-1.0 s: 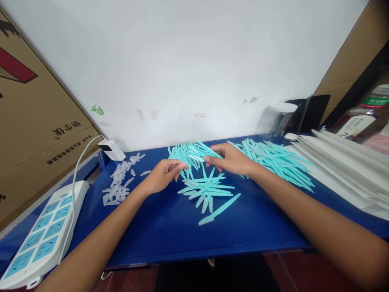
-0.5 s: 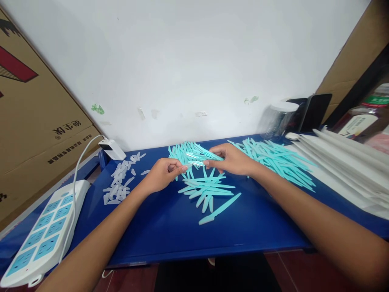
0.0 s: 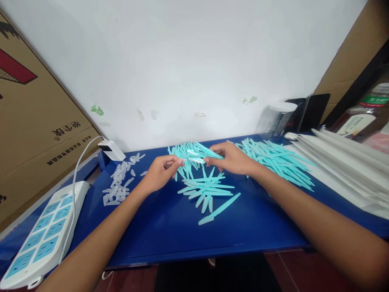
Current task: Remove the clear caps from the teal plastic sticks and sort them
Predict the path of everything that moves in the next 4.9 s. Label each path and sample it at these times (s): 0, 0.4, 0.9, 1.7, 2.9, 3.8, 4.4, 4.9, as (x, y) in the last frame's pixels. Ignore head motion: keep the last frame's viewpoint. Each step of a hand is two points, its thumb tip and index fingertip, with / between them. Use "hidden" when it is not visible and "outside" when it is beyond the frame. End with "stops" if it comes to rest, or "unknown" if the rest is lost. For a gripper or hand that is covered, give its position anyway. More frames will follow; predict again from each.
bunch of teal plastic sticks: (204, 153) (204, 154) (204, 154) (202, 162) (205, 154) (201, 160) (200, 162) (203, 156)
clear plastic cap: hidden hidden hidden hidden (172, 195) (182, 166) (185, 166) hidden
left hand: (184, 162)/(182, 169) (182, 157)/(179, 164) (183, 162)/(187, 159) (192, 171)/(187, 176) (172, 200)/(165, 198) (183, 167)/(185, 166) (192, 170)/(187, 172) (147, 170)/(141, 167)
right hand: (206, 163)/(211, 166) (204, 163)/(208, 166) (205, 163)/(209, 166) (201, 172)/(207, 175) (202, 162)/(210, 164) (200, 168)/(208, 170) (196, 170)/(215, 169) (203, 162)/(208, 161)

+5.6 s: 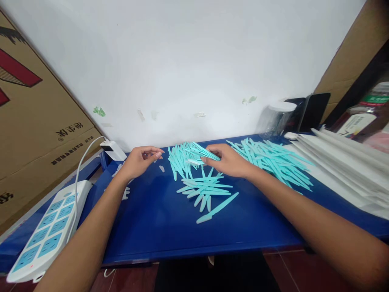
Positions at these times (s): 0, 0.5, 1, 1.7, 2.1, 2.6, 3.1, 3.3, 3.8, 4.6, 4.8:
bunch of teal plastic sticks: (204, 154) (202, 157) (201, 159) (203, 156) (201, 158) (203, 155) (202, 157) (203, 156) (202, 157) (200, 159) (199, 161)
clear plastic cap: (160, 152) (176, 158) (181, 163) (179, 159) (183, 164) hidden hidden hidden hidden hidden hidden
clear plastic cap: (162, 169) (162, 169) (162, 169) (162, 169) (162, 169) (162, 169) (161, 168) (162, 165) (169, 157) (179, 158) (184, 163)
left hand: (163, 155)/(163, 153) (177, 157)/(176, 157) (181, 158)/(179, 163) (179, 157)/(177, 159) (185, 165)/(181, 168) (169, 166)/(168, 165) (167, 171)/(163, 171) (166, 167)/(163, 168) (172, 160)/(177, 151) (179, 159)/(176, 157) (186, 164)/(179, 163)
right hand: (202, 159)/(215, 163) (201, 164)/(205, 166) (200, 168)/(201, 165) (203, 161)/(203, 162) (199, 166)/(203, 166) (202, 160)/(208, 158) (203, 161)/(210, 160) (202, 160)/(209, 160) (202, 162)/(210, 160) (199, 168)/(206, 164) (197, 168)/(207, 165)

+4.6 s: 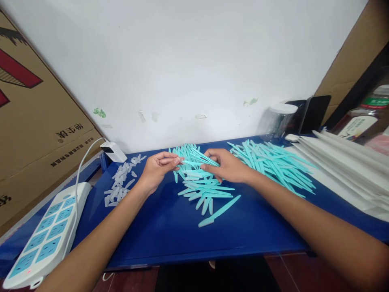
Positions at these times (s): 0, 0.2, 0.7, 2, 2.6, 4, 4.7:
clear plastic cap: hidden hidden hidden (172, 173) (169, 174) (179, 161) (181, 164)
left hand: (181, 161)/(178, 159) (188, 166)/(180, 165) (158, 160)/(154, 162) (166, 167)/(168, 165) (172, 176)/(169, 176) (181, 158)/(177, 165) (185, 162)/(179, 169)
right hand: (201, 170)/(208, 166) (199, 170)/(209, 167) (202, 160)/(212, 166) (202, 162)/(215, 163) (202, 163)/(216, 163) (200, 168)/(209, 170) (198, 169)/(210, 170)

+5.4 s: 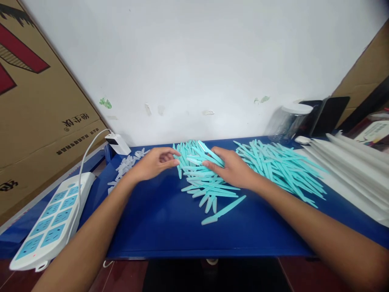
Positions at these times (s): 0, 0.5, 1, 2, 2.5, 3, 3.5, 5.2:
clear plastic cap: hidden hidden hidden hidden (177, 151) (186, 156) (184, 158) hidden
left hand: (178, 163)/(175, 162) (144, 180)/(138, 175) (138, 180)/(132, 174) unknown

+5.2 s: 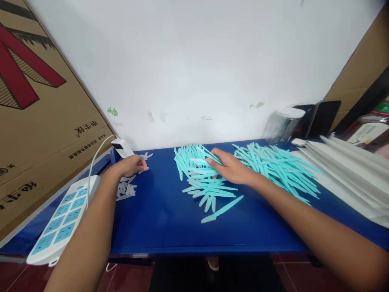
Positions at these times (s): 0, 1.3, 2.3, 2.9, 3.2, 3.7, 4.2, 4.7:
bunch of teal plastic sticks: (206, 162) (204, 167) (205, 170) (206, 171) (206, 170) (207, 175) (207, 181) (207, 186)
clear plastic cap: hidden hidden hidden hidden (143, 159) (181, 152) (187, 157) (196, 165)
right hand: (207, 160)/(215, 163) (204, 164)/(218, 170) (206, 156)/(208, 167) (207, 158)/(210, 167) (207, 157)/(210, 167) (205, 159)/(207, 174) (202, 165)/(210, 183) (202, 171)/(210, 185)

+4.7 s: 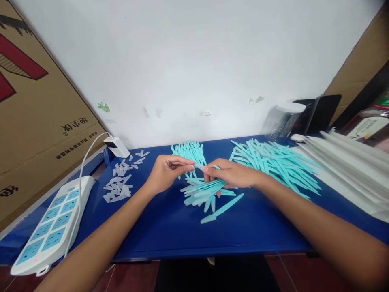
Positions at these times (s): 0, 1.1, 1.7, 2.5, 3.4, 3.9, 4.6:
bunch of teal plastic sticks: (207, 187) (202, 184) (202, 186) (200, 175) (204, 166) (204, 171) (203, 178)
clear plastic cap: hidden hidden hidden hidden (137, 164) (169, 151) (184, 159)
left hand: (193, 168)/(193, 164) (210, 183)/(215, 175) (205, 178)/(208, 170) (187, 159)/(186, 159) (140, 166)/(137, 166) (170, 153)/(171, 153) (184, 162)/(184, 159)
right hand: (201, 171)/(209, 185) (205, 202)/(204, 192) (205, 204)/(205, 187) (202, 177)/(217, 180) (206, 159)/(223, 164) unknown

